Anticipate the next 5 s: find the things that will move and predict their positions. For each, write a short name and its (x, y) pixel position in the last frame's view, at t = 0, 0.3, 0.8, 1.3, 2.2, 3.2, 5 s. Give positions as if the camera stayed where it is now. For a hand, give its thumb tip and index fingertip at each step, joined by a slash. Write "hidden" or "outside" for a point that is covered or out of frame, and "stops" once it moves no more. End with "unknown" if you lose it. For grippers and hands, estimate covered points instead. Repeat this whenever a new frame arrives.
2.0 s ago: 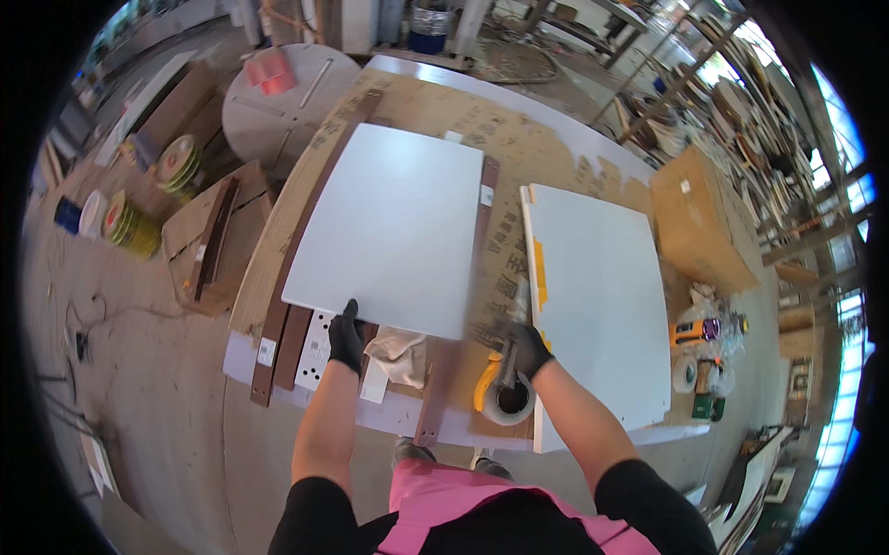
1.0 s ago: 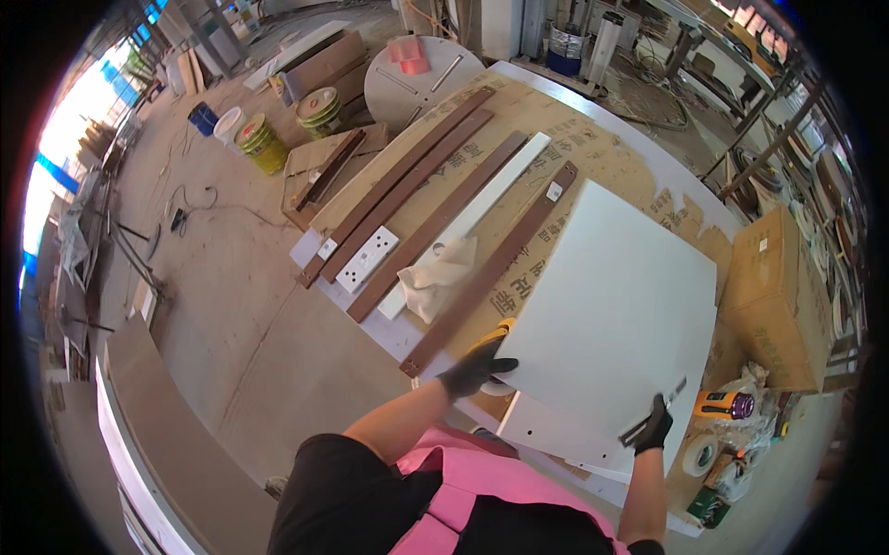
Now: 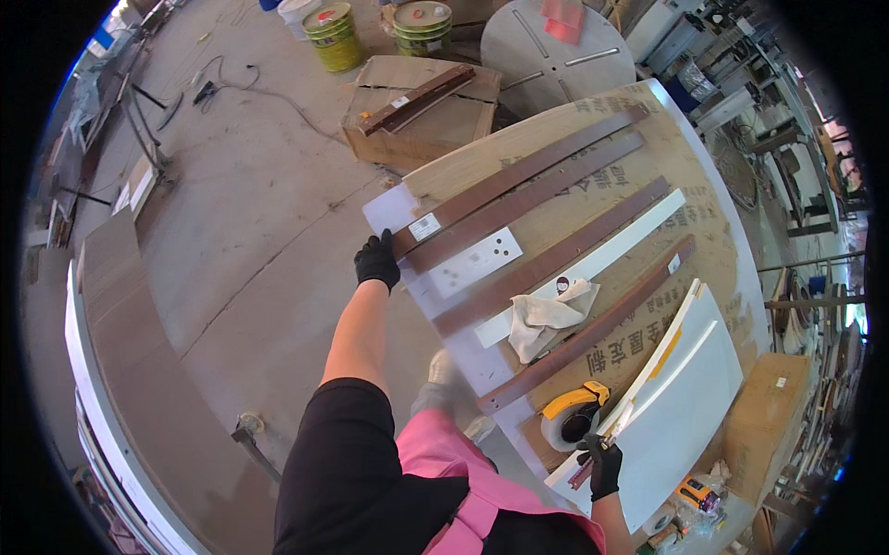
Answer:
long metal utility knife: (600, 447) (588, 428) (497, 374) (228, 536) (180, 533) (180, 544) (338, 445)
long brown wooden strip: (517, 172) (531, 202) (456, 394) (211, 536) outside outside (180, 546)
left hand: (389, 263)/(386, 233) (420, 317)/(410, 296) (375, 537)/(362, 515) outside outside outside outside
right hand: (591, 439)/(588, 438) (573, 427)/(571, 416) (477, 358)/(467, 355) (225, 538)/(225, 532) (179, 539)/(182, 537) (182, 549)/(186, 546) (323, 452)/(327, 445)

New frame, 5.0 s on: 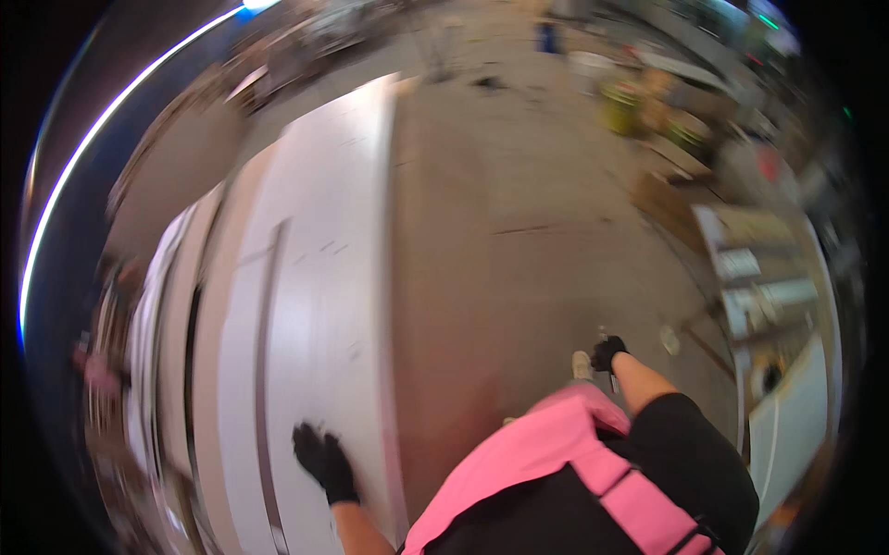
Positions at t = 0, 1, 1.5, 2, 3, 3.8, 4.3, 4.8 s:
long metal utility knife: (607, 358) (717, 319) (715, 295) (758, 251) (648, 95) (466, 39) (379, 65) (333, 104)
long brown wooden strip: hidden (768, 279) (773, 276) (793, 220) (538, 47) (429, 28) (352, 63) (317, 105)
left hand: (327, 436)/(303, 425) (544, 355)/(545, 338) (559, 250)/(560, 252) (646, 189)/(648, 186) (553, 50)/(553, 53) (411, 73)/(410, 76) (367, 90)/(358, 100) (441, 117)/(438, 129)
right hand: (586, 362)/(586, 360) (709, 313)/(709, 317) (706, 287)/(721, 312) (754, 244)/(753, 247) (646, 89)/(633, 100) (458, 39)/(455, 44) (366, 63)/(363, 68) (323, 105)/(322, 111)

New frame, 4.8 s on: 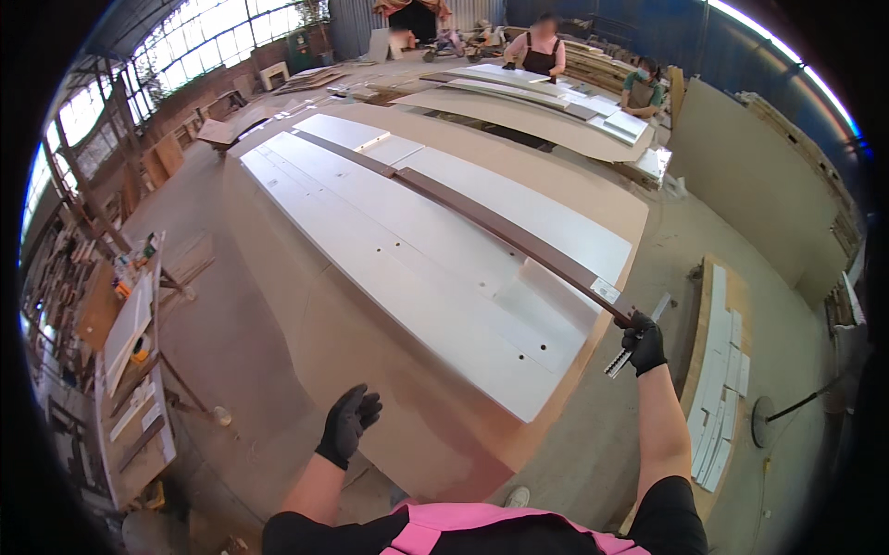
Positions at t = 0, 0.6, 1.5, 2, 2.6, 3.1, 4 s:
long metal utility knife: (639, 336) (644, 345) (629, 236) (577, 212) (585, 230) (591, 243) (631, 289)
long brown wooden strip: (517, 236) (538, 244) (580, 176) (493, 177) (480, 192) (466, 194) (466, 194)
left hand: (359, 394)/(367, 387) outside (451, 540)/(438, 545) outside (491, 531)/(476, 532) (536, 528)/(523, 535) (503, 526)/(481, 530)
right hand: (638, 311)/(631, 310) (632, 301)/(626, 312) (605, 250)/(610, 255) (524, 225)/(521, 229) (518, 247)/(505, 239) (550, 250)/(532, 233) (572, 267)/(534, 252)

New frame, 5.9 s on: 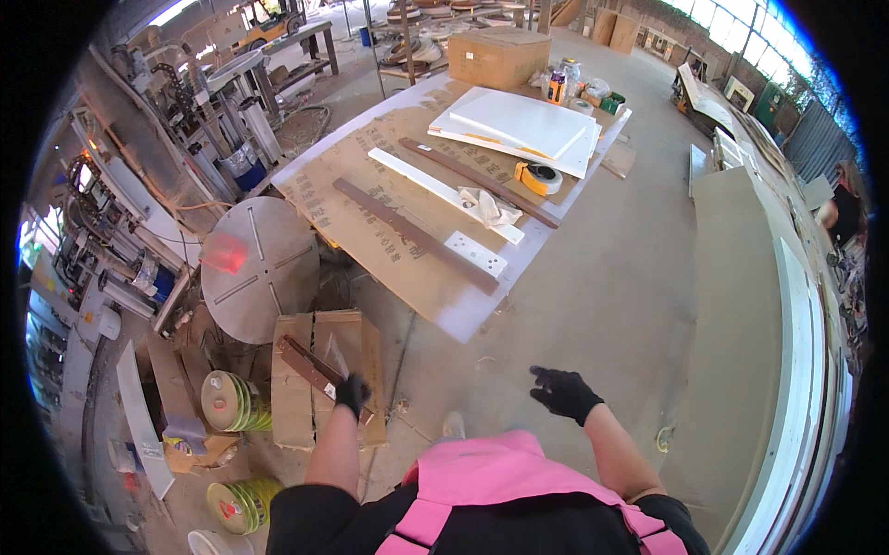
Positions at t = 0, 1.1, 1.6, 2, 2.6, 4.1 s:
long brown wooden strip: (414, 233) (414, 223) (410, 225) (413, 211) (391, 188) hidden
long brown wooden strip: (481, 180) (474, 178) (458, 171) (445, 185) (459, 131) hidden
long white strip: (442, 191) (442, 191) (442, 191) (437, 196) (452, 144) hidden
left hand: (360, 377)/(361, 384) (467, 288)/(441, 292) (471, 297)/(442, 300) (468, 275)/(459, 280) (430, 254)/(428, 253) unknown
right hand: (533, 397)/(534, 374) (521, 241)/(518, 231) (510, 221)/(509, 214) (503, 245)/(501, 223) (504, 168)/(481, 180) unknown

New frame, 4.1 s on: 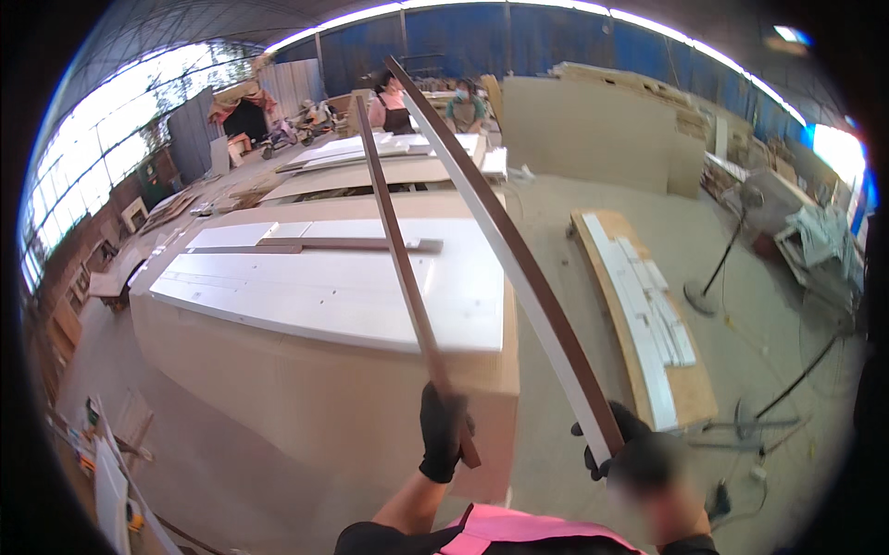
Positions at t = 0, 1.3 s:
long brown wooden strip: (404, 277) (359, 275)
long brown wooden strip: (535, 271) (399, 215)
long white strip: (518, 280) (409, 209)
left hand: (460, 393)/(451, 381) (453, 317)/(430, 323)
right hand: (599, 471)/(587, 407) (452, 241)/(443, 236)

